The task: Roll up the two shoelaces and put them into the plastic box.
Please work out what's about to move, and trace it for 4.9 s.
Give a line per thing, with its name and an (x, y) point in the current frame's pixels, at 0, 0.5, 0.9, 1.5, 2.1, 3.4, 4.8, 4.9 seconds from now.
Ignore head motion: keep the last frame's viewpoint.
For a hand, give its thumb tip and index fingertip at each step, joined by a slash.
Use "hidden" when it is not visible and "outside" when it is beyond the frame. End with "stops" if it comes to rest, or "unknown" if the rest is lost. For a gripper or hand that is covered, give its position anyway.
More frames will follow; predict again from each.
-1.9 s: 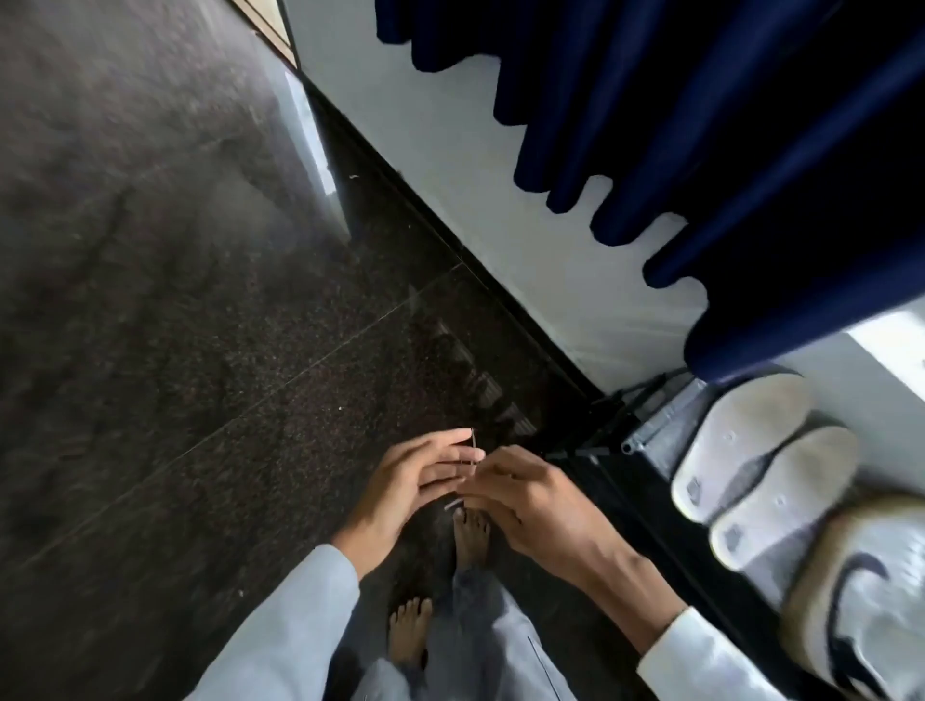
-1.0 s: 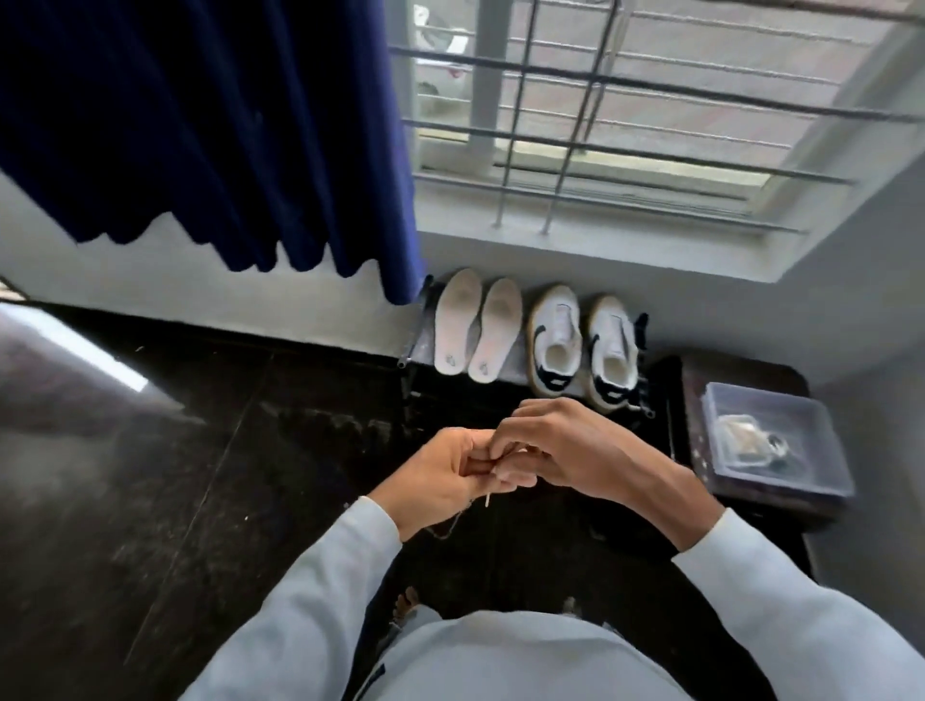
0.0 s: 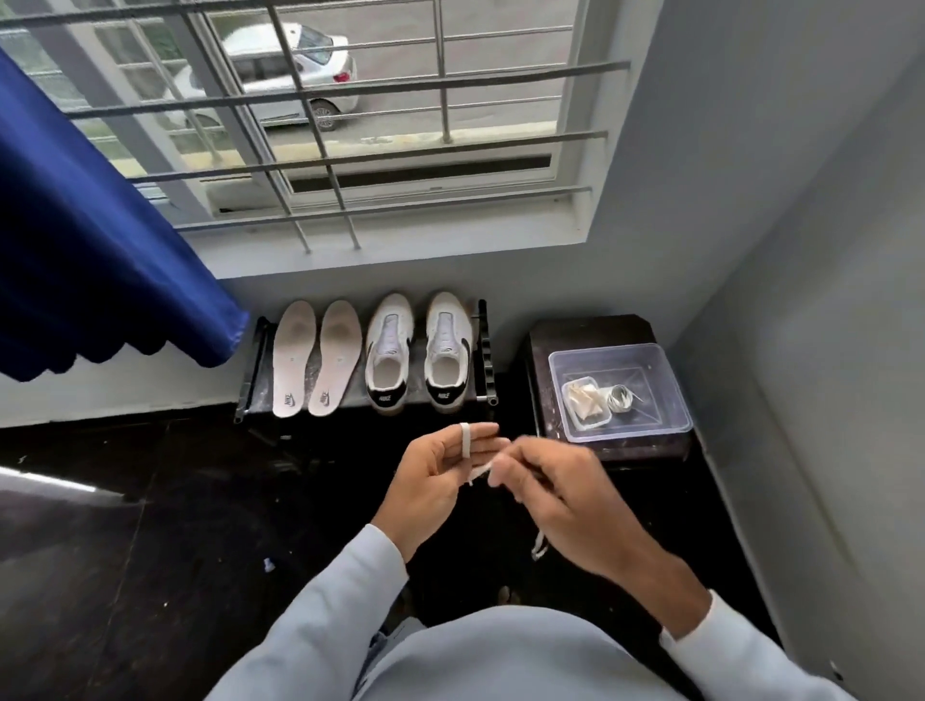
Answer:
white shoelace: (468, 449) (443, 426) (436, 436) (413, 424) (421, 411) (436, 417) (462, 445) (461, 439)
left hand: (473, 461)/(495, 429) (435, 404)/(479, 398) (419, 395)/(475, 421) (371, 377)/(448, 396) (371, 364)/(458, 391) (394, 363)/(488, 417) (436, 414)/(505, 472) (445, 395)/(517, 459)
right hand: (496, 461)/(490, 481) (454, 444)/(450, 465) (452, 397)/(456, 432) (424, 465)/(433, 510) (436, 445)/(438, 479) (456, 411)/(446, 422) (481, 361)/(482, 395) (478, 395)/(480, 420)

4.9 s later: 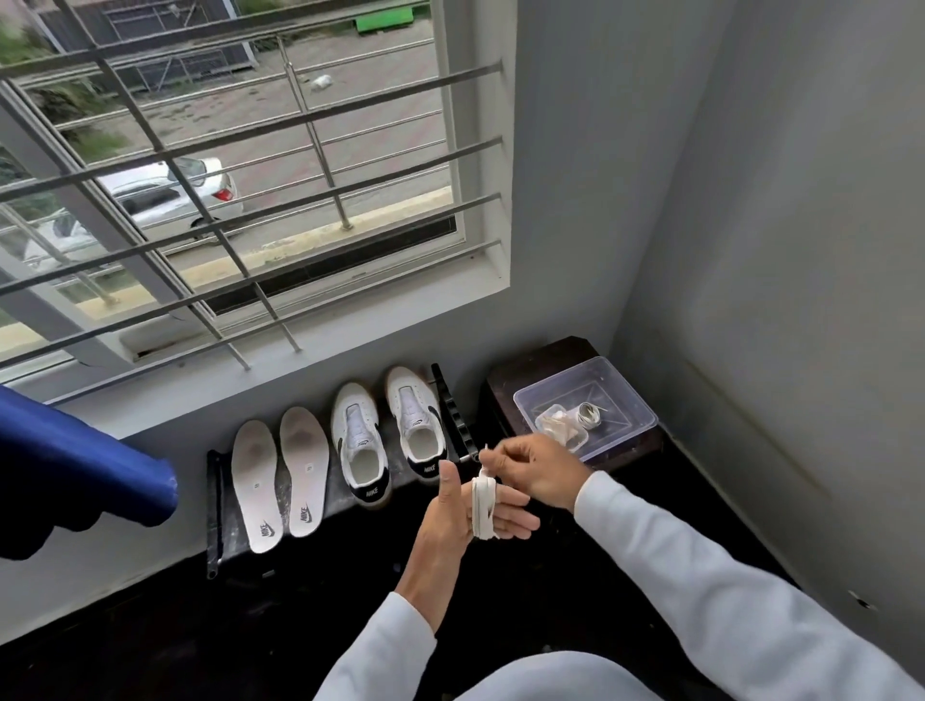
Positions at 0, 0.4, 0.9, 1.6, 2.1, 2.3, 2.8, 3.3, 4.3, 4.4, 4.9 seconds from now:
white shoelace: (483, 506) (452, 483) (452, 501) (427, 498) (388, 523) (386, 523) (475, 487) (594, 404) (628, 382) (623, 383) (613, 398)
left hand: (467, 469)/(542, 505) (431, 440)/(490, 472) (450, 447)/(487, 494) (394, 478)/(435, 460) (383, 530)/(396, 495) (386, 529)/(394, 500) (483, 494)/(488, 483) (607, 415)/(612, 420) (610, 356)/(609, 354) (607, 360)/(600, 355) (608, 381)/(607, 382)
right hand: (478, 457)/(489, 481) (502, 466)/(494, 445) (461, 512)/(441, 508) (421, 522)/(449, 478) (393, 542)/(398, 542) (395, 543)/(393, 544) (488, 504)/(481, 505) (605, 424)/(604, 415) (637, 377)/(635, 381) (636, 378)/(632, 381) (620, 397)/(616, 400)

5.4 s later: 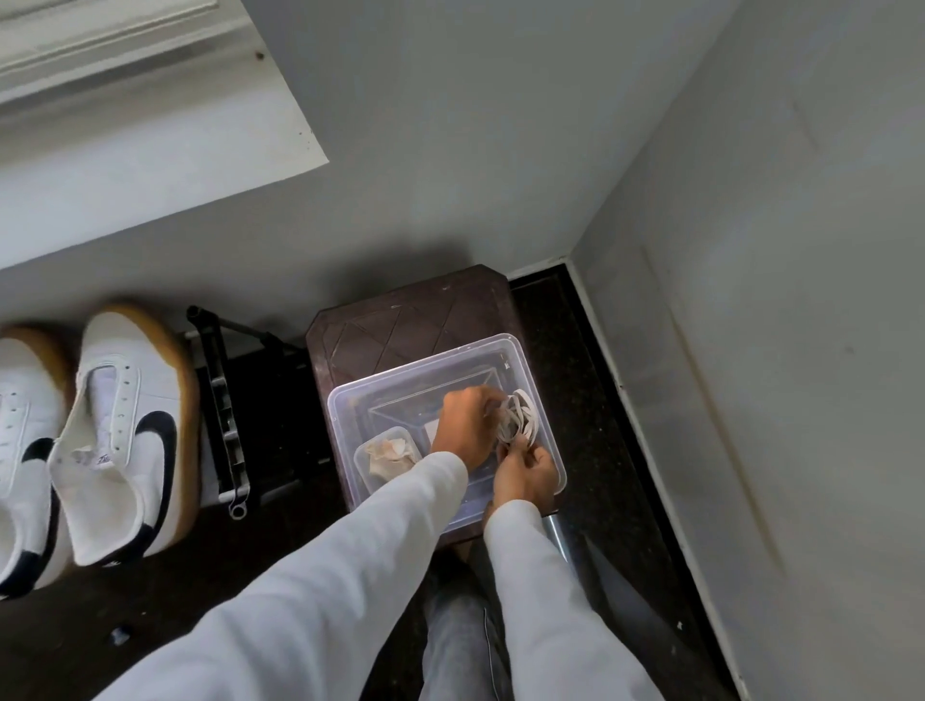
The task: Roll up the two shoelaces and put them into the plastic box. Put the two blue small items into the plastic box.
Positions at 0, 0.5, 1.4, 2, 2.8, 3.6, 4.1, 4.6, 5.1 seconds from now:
small blue plastic piece: (120, 635) (120, 635) (120, 635) (120, 635) (111, 640) outside outside outside outside
left hand: (500, 411)/(505, 405) (418, 476)/(436, 461) outside outside (83, 688)/(71, 679) outside outside outside outside
right hand: (526, 440)/(519, 440) (508, 469)/(540, 461) outside outside (99, 654)/(104, 633) outside outside outside outside

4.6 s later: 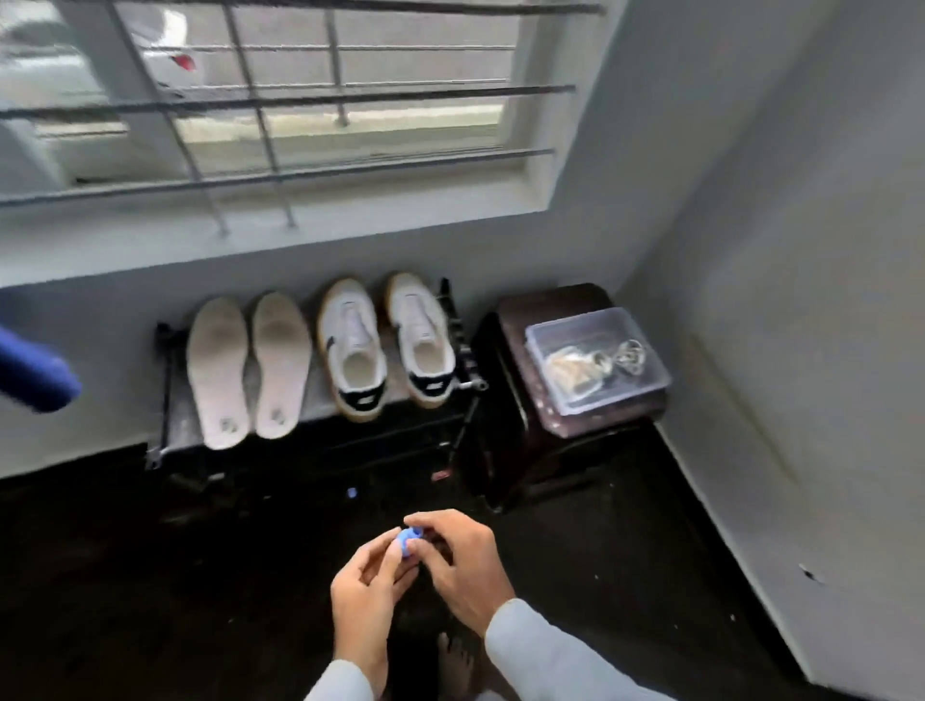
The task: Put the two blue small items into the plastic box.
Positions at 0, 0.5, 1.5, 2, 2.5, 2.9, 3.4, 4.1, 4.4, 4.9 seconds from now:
small blue plastic piece: (409, 541) (568, 388) (591, 338) stops
small blue plastic piece: (351, 493) (351, 493) (351, 493) (351, 493) (351, 493) (351, 493) (351, 493) (371, 541) (366, 552) (437, 483)
left hand: (399, 553)/(405, 539) (551, 396)/(558, 383) (582, 357)/(576, 346) (556, 391)/(547, 375) (472, 519)/(435, 503) (393, 569)/(369, 565) (368, 565)/(352, 557) (380, 579)/(357, 568) (379, 576)/(342, 562) (449, 499)/(435, 480)
right hand: (412, 540)/(405, 520) (570, 395)/(575, 384) (592, 339)/(592, 334) (570, 350)/(573, 328) (477, 500)/(478, 451) (395, 555)/(387, 511) (357, 513)/(340, 494) (376, 549)/(368, 541) (371, 562)/(360, 553) (442, 478)/(424, 468)

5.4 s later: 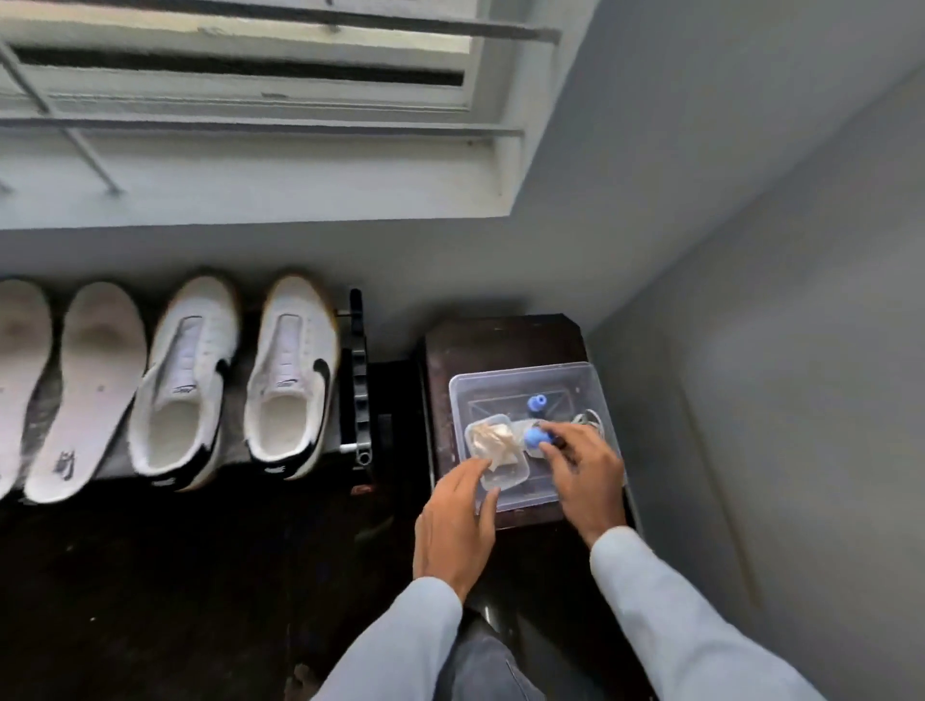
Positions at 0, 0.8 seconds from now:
small blue plastic piece: (538, 437) (562, 399)
right hand: (546, 447)/(544, 429) (570, 402)/(571, 389)

